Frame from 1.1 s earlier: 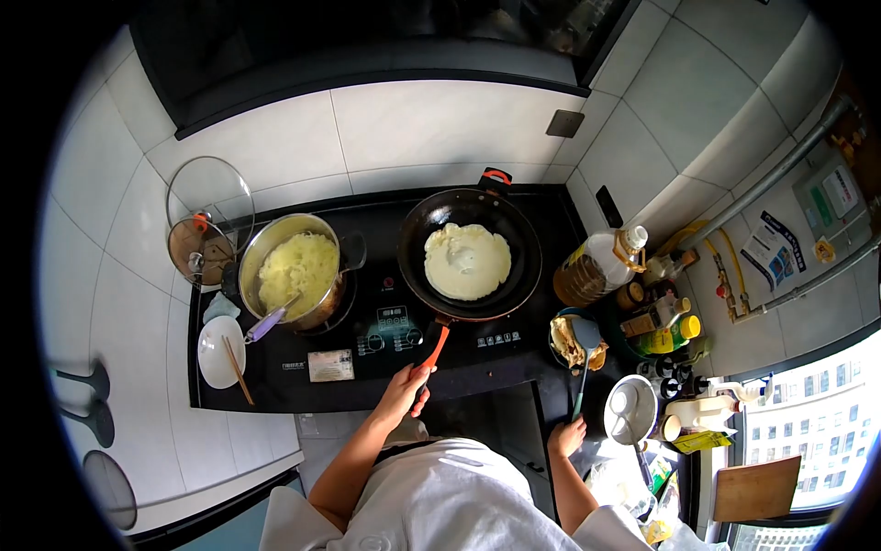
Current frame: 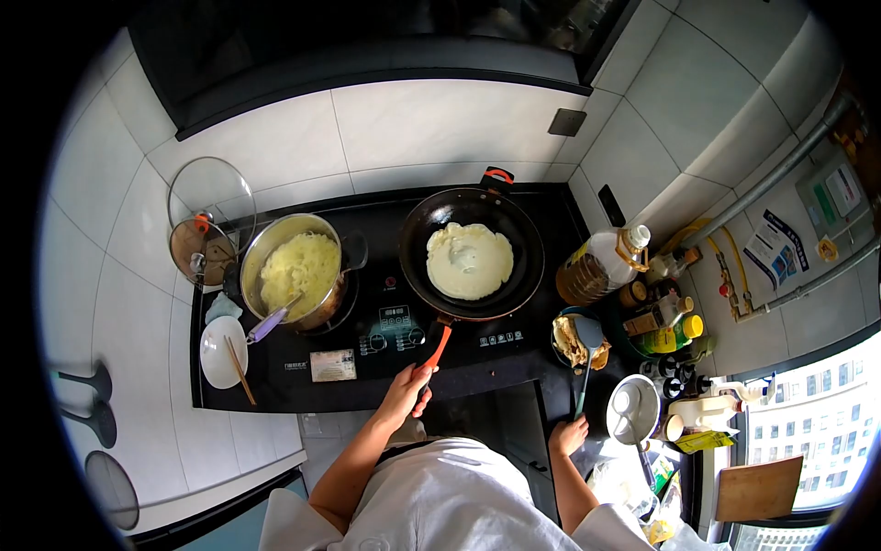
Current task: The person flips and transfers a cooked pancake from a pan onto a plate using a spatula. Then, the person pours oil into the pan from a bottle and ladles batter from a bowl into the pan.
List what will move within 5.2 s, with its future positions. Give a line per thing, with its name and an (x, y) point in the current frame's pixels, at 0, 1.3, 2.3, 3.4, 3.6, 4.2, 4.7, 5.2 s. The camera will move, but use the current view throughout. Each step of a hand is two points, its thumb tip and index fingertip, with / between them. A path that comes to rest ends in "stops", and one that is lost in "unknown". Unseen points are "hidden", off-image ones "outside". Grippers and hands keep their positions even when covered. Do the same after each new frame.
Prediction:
left hand: (429, 368)/(436, 372) (427, 366)/(437, 371) (423, 339)/(406, 335) (409, 345)/(406, 344) (414, 358)/(415, 355) (439, 366)/(437, 369) stops

